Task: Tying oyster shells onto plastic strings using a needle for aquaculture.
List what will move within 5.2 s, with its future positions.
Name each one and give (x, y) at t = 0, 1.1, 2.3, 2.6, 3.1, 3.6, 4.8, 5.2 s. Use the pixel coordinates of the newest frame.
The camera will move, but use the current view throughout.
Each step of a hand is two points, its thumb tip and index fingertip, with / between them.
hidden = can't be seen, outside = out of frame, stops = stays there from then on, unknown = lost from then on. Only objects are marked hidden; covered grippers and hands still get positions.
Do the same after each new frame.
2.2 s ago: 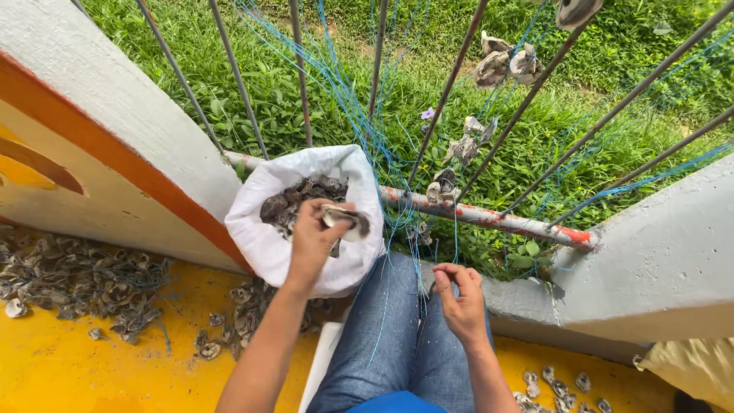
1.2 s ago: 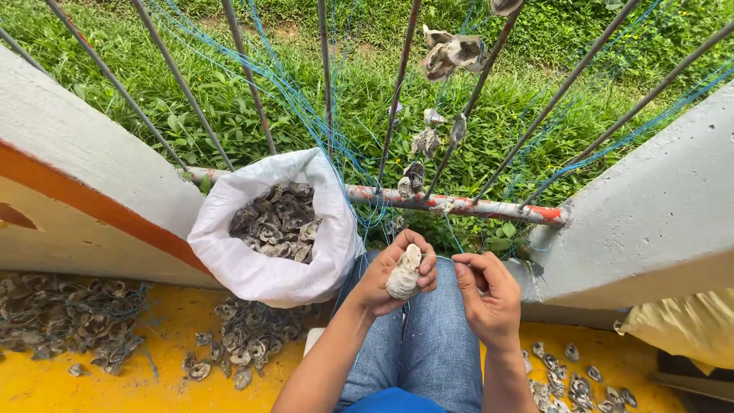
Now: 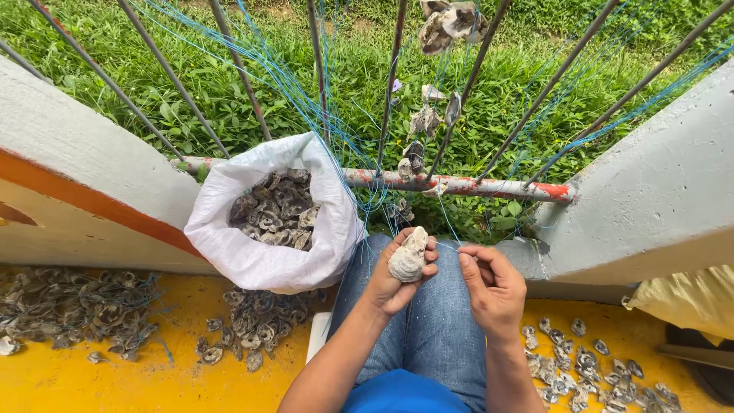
pale oval oyster shell: (408, 256) (422, 276) (432, 270) (437, 285) (443, 275) (452, 287) hidden hidden
blue plastic string: (448, 224) (470, 221) (413, 236) (423, 223) (414, 221) (420, 218) (433, 223) (428, 223)
small whitish oyster shell: (436, 190) (453, 190) (407, 206) (430, 184) (402, 182) (416, 186) (427, 193) (420, 193)
left hand: (412, 241)/(417, 230) (417, 249)/(417, 246) (432, 254)/(433, 251) (435, 254)/(437, 262) (433, 245)/(435, 251) (435, 244)/(433, 250) (421, 258)/(428, 245) (433, 266)/(431, 256)
right hand: (463, 260)/(464, 251) (461, 265)/(454, 258) (445, 260)/(445, 248) (446, 260)/(448, 251) (457, 270)/(462, 265) (463, 266)/(465, 261) (435, 262)/(430, 255) (444, 256)/(440, 259)

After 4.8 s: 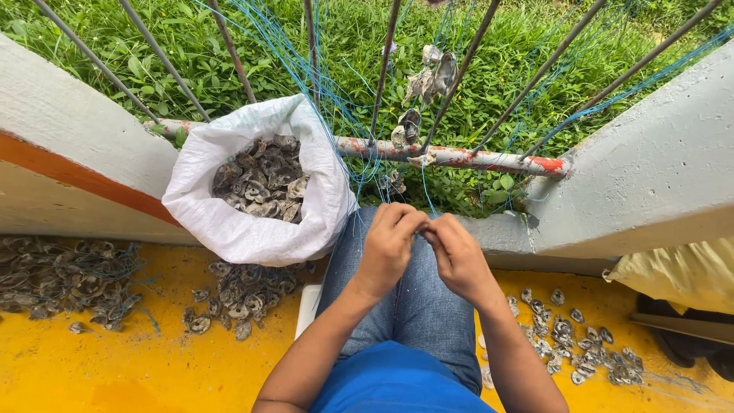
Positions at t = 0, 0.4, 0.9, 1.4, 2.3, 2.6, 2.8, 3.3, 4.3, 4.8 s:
pale oval oyster shell: hidden hidden (435, 242) (426, 248) (411, 258) (398, 248) (395, 224) (400, 118) outside outside
blue plastic string: (427, 193) (422, 193) (436, 199) (431, 201) (437, 199) (425, 184) (430, 172) (408, 194) outside outside
small whitish oyster shell: (422, 161) (415, 160) (422, 168) (421, 174) (426, 167) (412, 144) (419, 128) (440, 136) hidden hidden
left hand: (414, 230)/(421, 216) (426, 238)/(425, 228) (418, 231)/(416, 229) (430, 242)/(433, 225) (425, 255)/(429, 250) (409, 249)/(406, 221) (385, 230)/(383, 207) (398, 106)/(372, 68) outside outside
right hand: (427, 234)/(422, 227) (437, 228)/(432, 230) (449, 234)/(450, 232) (443, 239)/(448, 234) (454, 227)/(477, 226) (430, 217)/(435, 216) (417, 202)/(420, 193) (417, 199)/(413, 198) outside outside

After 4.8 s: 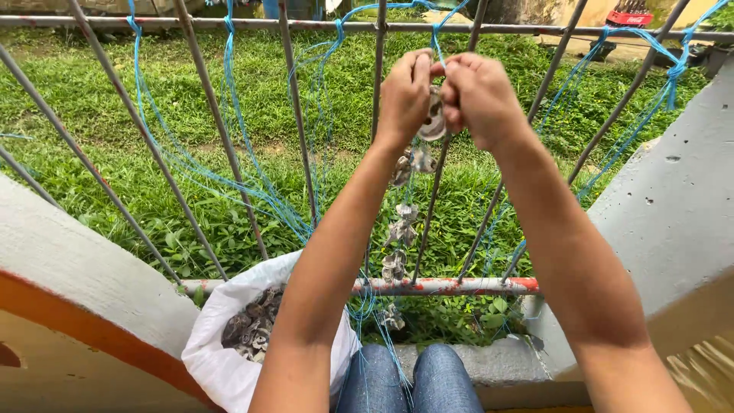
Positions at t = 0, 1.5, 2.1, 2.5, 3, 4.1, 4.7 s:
gray cupped oyster shell: hidden hidden hidden hidden hidden (350, 333) (395, 358)
blue plastic string: (440, 60) (440, 150) (431, 324) (405, 328) (511, 352) (503, 369) (520, 399)
left hand: (426, 58)/(429, 53) outside outside outside/(382, 408) (340, 370)/(336, 368) (320, 331)/(339, 320) (366, 339)/(397, 339)
right hand: (450, 64)/(435, 71) (454, 208)/(441, 200) (427, 389)/(417, 382) outside (531, 396)/(523, 394) (480, 370)/(477, 360) (429, 363)/(432, 356)

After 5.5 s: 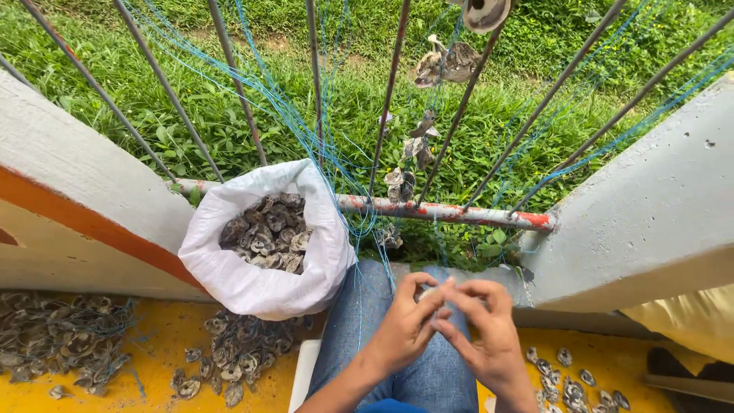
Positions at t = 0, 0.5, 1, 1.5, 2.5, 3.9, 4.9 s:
gray cupped oyster shell: (431, 301) (409, 222) (504, 13) (493, 17) outside outside outside
blue plastic string: (443, 252) (529, 306) (529, 94) (509, 61) outside outside outside
left hand: (443, 314)/(448, 281) (423, 232)/(414, 197) (523, 32)/outside (505, 31)/outside outside outside outside
right hand: (441, 320)/(447, 298) (725, 387)/(720, 360) (682, 359)/(732, 361) (522, 97)/(506, 86) outside outside outside

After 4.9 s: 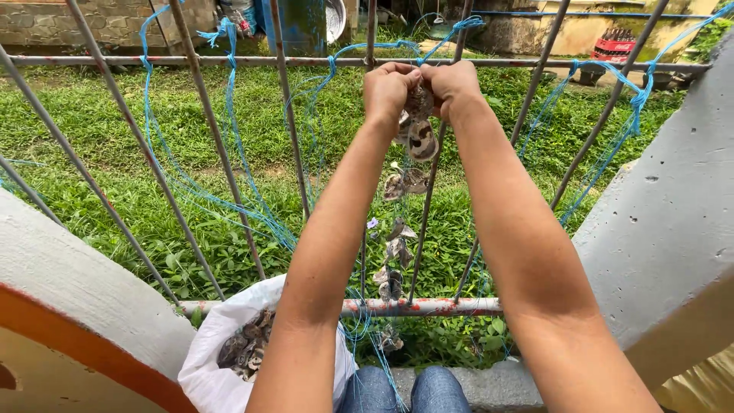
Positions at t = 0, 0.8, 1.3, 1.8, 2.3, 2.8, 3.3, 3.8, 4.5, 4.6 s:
blue plastic string: (420, 71) (422, 77) (416, 71) (396, 72) (437, 71) (473, 113) (556, 155) (440, 101) (436, 110) (436, 110)
left hand: (419, 71)/(420, 71) (419, 77)/(423, 74) (422, 80)/(428, 77) (413, 82)/(420, 52) (422, 77)/(422, 75) (416, 79)/(417, 74) (422, 82)/(425, 77) (429, 82)/(432, 77) (425, 73)/(430, 74) (424, 71)/(430, 73)
right hand: (421, 61)/(420, 71) (428, 71)/(436, 88) (415, 71)/(422, 69) (419, 72)/(423, 60) (478, 2)/(474, 31) (623, 99)/(580, 97) (664, 202)/(643, 171) (489, 138)/(509, 109) (447, 124)/(440, 125) (448, 126)/(440, 127)

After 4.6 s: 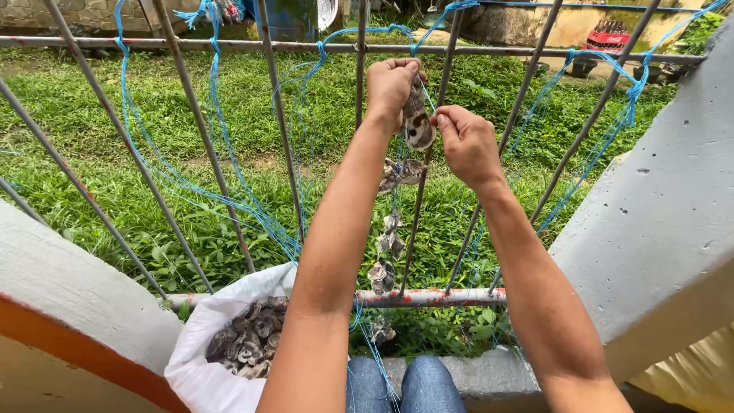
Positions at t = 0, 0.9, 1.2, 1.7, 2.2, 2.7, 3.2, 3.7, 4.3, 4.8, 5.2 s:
gray cupped oyster shell: (413, 99) (401, 108) (401, 108) hidden hidden hidden hidden hidden hidden hidden hidden
rough cream and brown oyster shell: hidden hidden hidden hidden hidden hidden hidden (239, 340) (364, 302) (387, 324) (393, 337)
blue plastic string: (429, 100) (426, 251) (413, 325) outside outside outside (477, 407) (449, 409) (380, 327) (392, 302) (391, 301)
left hand: (417, 60)/(422, 61) (423, 317)/(433, 316) (404, 358)/(415, 370) (358, 352)/(370, 360) (300, 331)/(303, 320) (233, 329)/(231, 324) (228, 322)/(223, 318) (237, 336)/(236, 331) (341, 307)/(346, 278) (363, 317)/(393, 324) (374, 337)/(398, 315)
right hand: (440, 117)/(433, 118) (431, 374)/(426, 361) outside outside outside outside (576, 405)/(558, 397) (507, 394)/(491, 374) (388, 343)/(392, 339) (405, 324)/(407, 316) (403, 325)/(402, 316)

